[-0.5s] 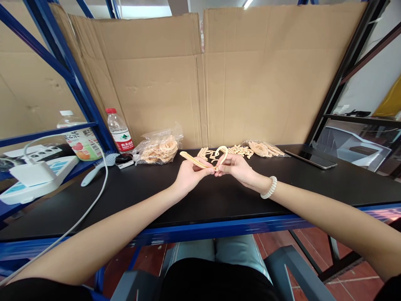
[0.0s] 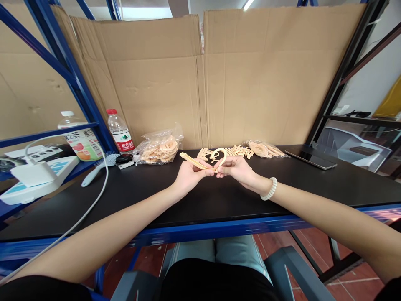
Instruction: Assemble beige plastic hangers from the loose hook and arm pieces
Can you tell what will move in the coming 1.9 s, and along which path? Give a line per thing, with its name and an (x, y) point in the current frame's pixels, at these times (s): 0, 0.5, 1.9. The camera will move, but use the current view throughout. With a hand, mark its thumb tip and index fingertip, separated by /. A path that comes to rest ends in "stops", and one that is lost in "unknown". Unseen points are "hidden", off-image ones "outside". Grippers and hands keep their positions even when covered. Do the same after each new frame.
right hand: (215, 171)/(217, 169) (214, 173)/(217, 171) (221, 152)/(221, 159)

